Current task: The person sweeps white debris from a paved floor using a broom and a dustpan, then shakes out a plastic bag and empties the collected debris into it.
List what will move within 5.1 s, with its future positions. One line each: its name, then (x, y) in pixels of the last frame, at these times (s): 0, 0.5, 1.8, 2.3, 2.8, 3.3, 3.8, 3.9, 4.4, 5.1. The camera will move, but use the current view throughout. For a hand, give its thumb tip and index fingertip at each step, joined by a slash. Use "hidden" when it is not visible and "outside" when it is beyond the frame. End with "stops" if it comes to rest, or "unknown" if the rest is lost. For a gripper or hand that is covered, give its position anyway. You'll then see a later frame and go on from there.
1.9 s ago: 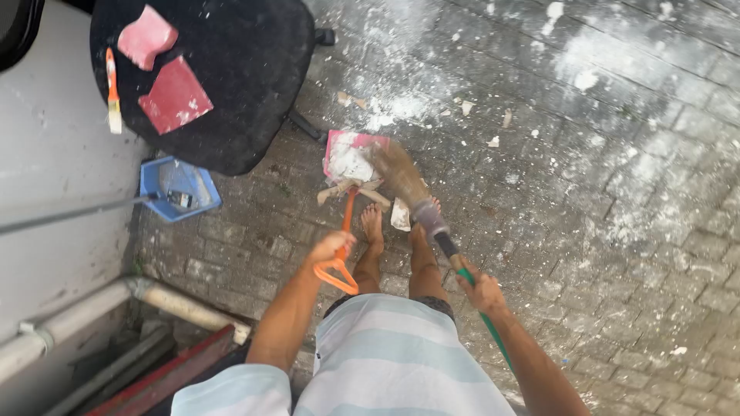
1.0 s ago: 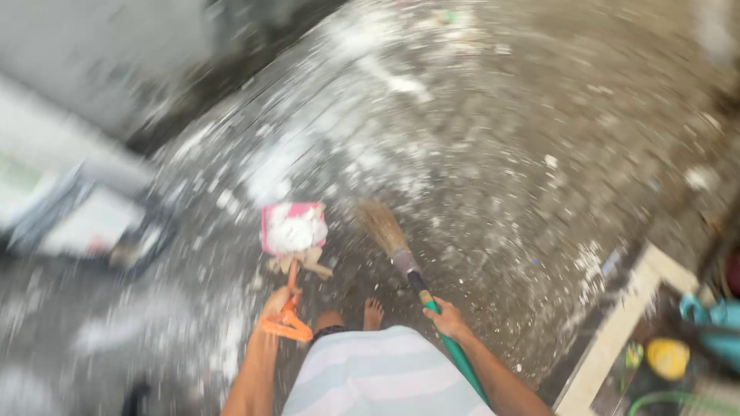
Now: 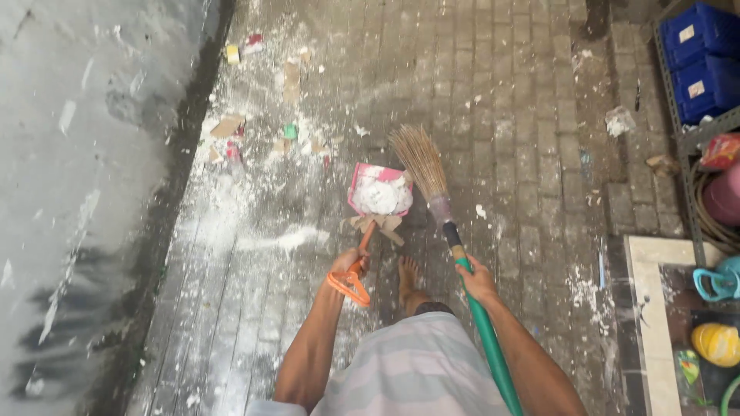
pink dustpan with orange handle: (378, 205) (332, 108) outside outside outside outside outside outside outside outside
straw broom with green handle: (449, 229) (420, 102) outside outside outside outside outside outside outside outside
torn brown cardboard scrap: (379, 225) (344, 180) outside outside outside outside outside outside outside outside
heap of white debris: (380, 194) (335, 109) outside outside outside stops
left hand: (368, 249)/(364, 248) (337, 141)/(337, 136) outside outside outside outside outside outside outside outside
right hand: (455, 266)/(463, 251) (428, 123)/(434, 121) outside outside outside outside outside outside outside outside

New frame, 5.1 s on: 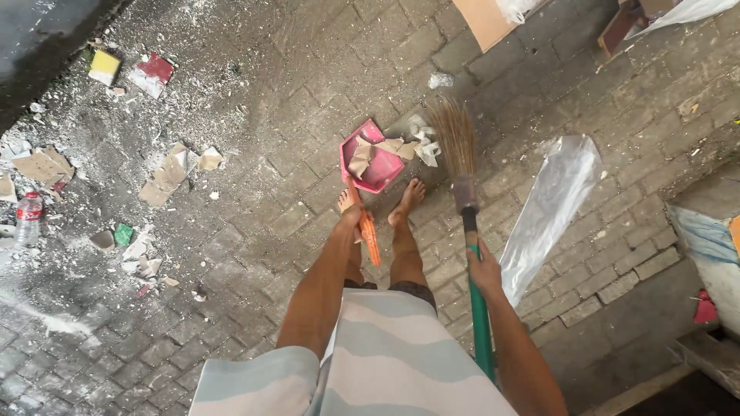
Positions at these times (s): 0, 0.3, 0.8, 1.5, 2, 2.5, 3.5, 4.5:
pink dustpan with orange handle: (368, 168) (357, 165) outside outside outside outside outside outside
straw broom with green handle: (468, 214) (415, 231) (479, 180) (594, 102) (577, 85) (653, 114) (583, 93) (643, 97)
torn brown cardboard scrap: (379, 150) (351, 160) outside outside outside hidden hidden hidden
left hand: (363, 203)/(367, 207) (365, 202)/(365, 207) (381, 154)/(380, 153) (503, 28)/(483, 20) (502, 12)/outside (488, 38)/(470, 24) (471, 0)/outside (458, 35)/(442, 17)
right hand: (468, 252)/(478, 240) (429, 266)/(433, 251) (475, 239)/(493, 217) (570, 161)/(595, 143) (559, 133)/(569, 121) (634, 173)/(635, 161) (593, 141)/(571, 142) (646, 164)/(623, 149)

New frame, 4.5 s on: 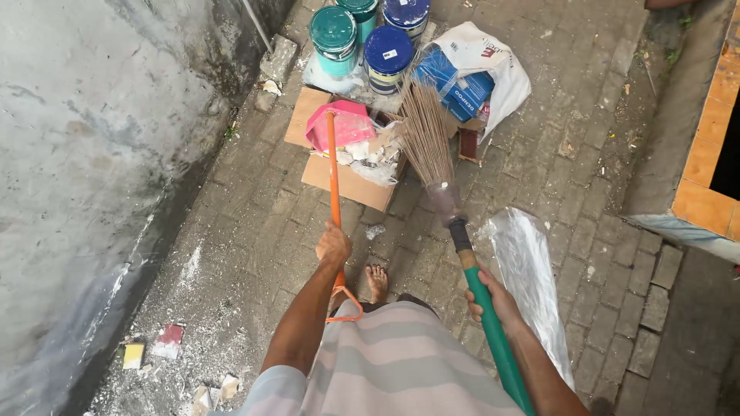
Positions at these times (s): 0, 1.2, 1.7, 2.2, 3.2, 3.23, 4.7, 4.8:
pink dustpan with orange handle: (336, 128) (215, 192) outside outside outside outside outside outside
straw broom with green handle: (457, 230) (378, 210) (264, 333) outside outside outside outside outside
left hand: (343, 235)/(329, 228) (278, 290)/(281, 287) outside outside outside outside outside outside
right hand: (482, 273)/(474, 260) (411, 258)/(408, 231) (312, 348)/(321, 333) outside outside outside outside outside

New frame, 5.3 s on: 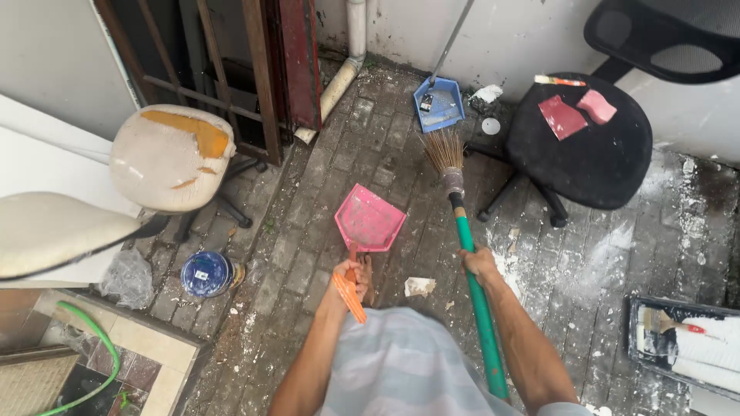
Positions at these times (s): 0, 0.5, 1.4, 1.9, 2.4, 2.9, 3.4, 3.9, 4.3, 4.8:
pink dustpan with orange handle: (367, 224) (365, 135) (405, 88) (394, 103) (389, 95) (399, 107) (384, 100) (370, 84) (369, 79) (428, 166)
straw broom with green handle: (456, 199) (450, 95) (451, 155) (486, 115) (464, 116) (445, 121) (433, 138) (395, 140) (408, 201) (479, 268)
small round white lid: (490, 126) (490, 126) (490, 126) (490, 126) (490, 126) (444, 115) (421, 125) (379, 134) (421, 170) (504, 197)
left hand: (357, 264)/(356, 268) (343, 177)/(344, 180) (372, 110)/(369, 111) (354, 113)/(352, 115) (364, 111)/(360, 112) (380, 119)/(379, 122) (367, 114)/(365, 119) (339, 90)/(336, 92) (347, 98)/(345, 100) (408, 157)/(403, 158)
right hand: (459, 246)/(467, 246) (451, 124)/(456, 123) (441, 188)/(454, 187) (455, 130)/(466, 136) (439, 141)/(451, 147) (433, 146)/(439, 153) (419, 162)/(431, 163) (390, 171)/(399, 179) (403, 244)/(415, 240) (435, 280)/(436, 293)

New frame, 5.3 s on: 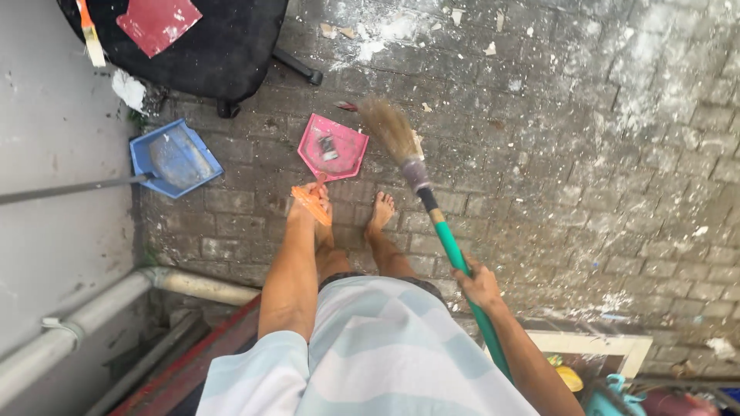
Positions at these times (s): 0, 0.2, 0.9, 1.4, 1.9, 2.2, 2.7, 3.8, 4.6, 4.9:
pink dustpan with orange handle: (331, 154) (326, 153) (301, 150) (297, 153) (278, 158) (287, 161) (317, 154) (353, 128) (372, 83) (349, 124)
straw broom with green handle: (425, 195) (426, 168) (373, 134) (386, 214) (342, 220) (365, 185) (416, 219) (438, 99) (456, 6) (451, 39)
small round white lid: (347, 106) (336, 89) (336, 89) (321, 109) (295, 129) (303, 131) (317, 147) hidden hidden hidden
small cigarette packet: (327, 148) (318, 152) (285, 148) (281, 152) (266, 154) (270, 156) (300, 147) hidden (356, 89) (342, 120)
cream plaster scrap: (417, 144) (417, 144) (417, 144) (417, 144) (417, 144) (417, 144) hidden (348, 132) (368, 105) (362, 128)
left hand: (316, 177)/(324, 177) (310, 178)/(322, 176) (282, 170)/(287, 174) (277, 182)/(280, 184) (276, 162)/(278, 162) (258, 175)/(263, 174) (297, 178)/(296, 183) (345, 155)/(345, 157) (377, 108)/(380, 110) (362, 158)/(364, 156)
right hand: (454, 269)/(463, 250) (434, 239)/(448, 225) (379, 198)/(393, 182) (399, 286)/(412, 269) (377, 279)/(383, 259) (382, 247)/(394, 229) (415, 290)/(429, 276) (446, 179)/(463, 154) (512, 60)/(512, 45) (490, 81)/(492, 65)

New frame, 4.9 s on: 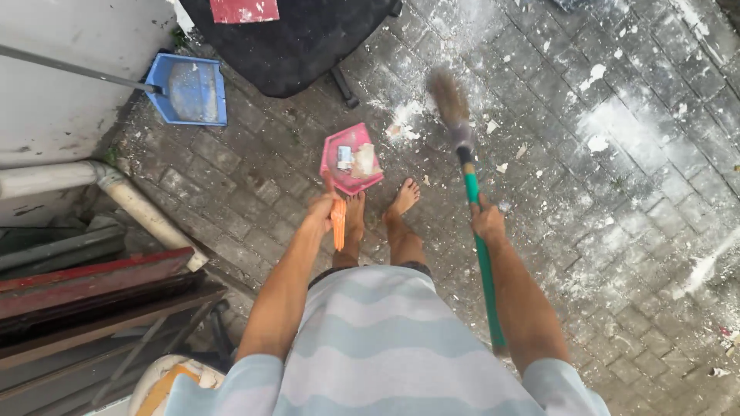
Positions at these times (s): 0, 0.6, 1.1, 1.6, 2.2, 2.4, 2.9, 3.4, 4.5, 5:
pink dustpan with orange handle: (348, 164) (330, 166) (307, 171) (304, 179) (311, 204) (338, 203) (409, 174) (415, 171) (389, 247) (372, 269)
straw broom with green handle: (465, 154) (408, 214) (381, 224) (432, 184) (390, 252) (439, 229) (524, 197) (500, 210) (487, 166) (453, 293)
small cigarette packet: (345, 157) (315, 160) (294, 164) (291, 172) (300, 203) (323, 201) (397, 166) hidden (375, 247) (363, 270)
cream plaster scrap: (364, 161) (333, 173) (307, 178) (305, 189) (312, 215) (342, 212) (408, 181) (413, 170) (379, 218) (363, 241)
left hand: (341, 197)/(344, 196) (307, 182)/(308, 183) (298, 190)/(301, 191) (280, 217)/(281, 217) (313, 229)/(315, 233) (329, 229)/(331, 232) (392, 189)/(396, 190) (396, 188)/(401, 191) (383, 283)/(387, 282) (369, 286)/(369, 285)
right hand: (472, 205)/(483, 193) (433, 283)/(440, 265) (406, 279)/(414, 266) (448, 249)/(461, 234) (439, 303)/(440, 279) (487, 292)/(493, 279) (533, 249)/(533, 247) (548, 277)/(548, 254) (519, 213)/(518, 191) (522, 340)/(513, 316)

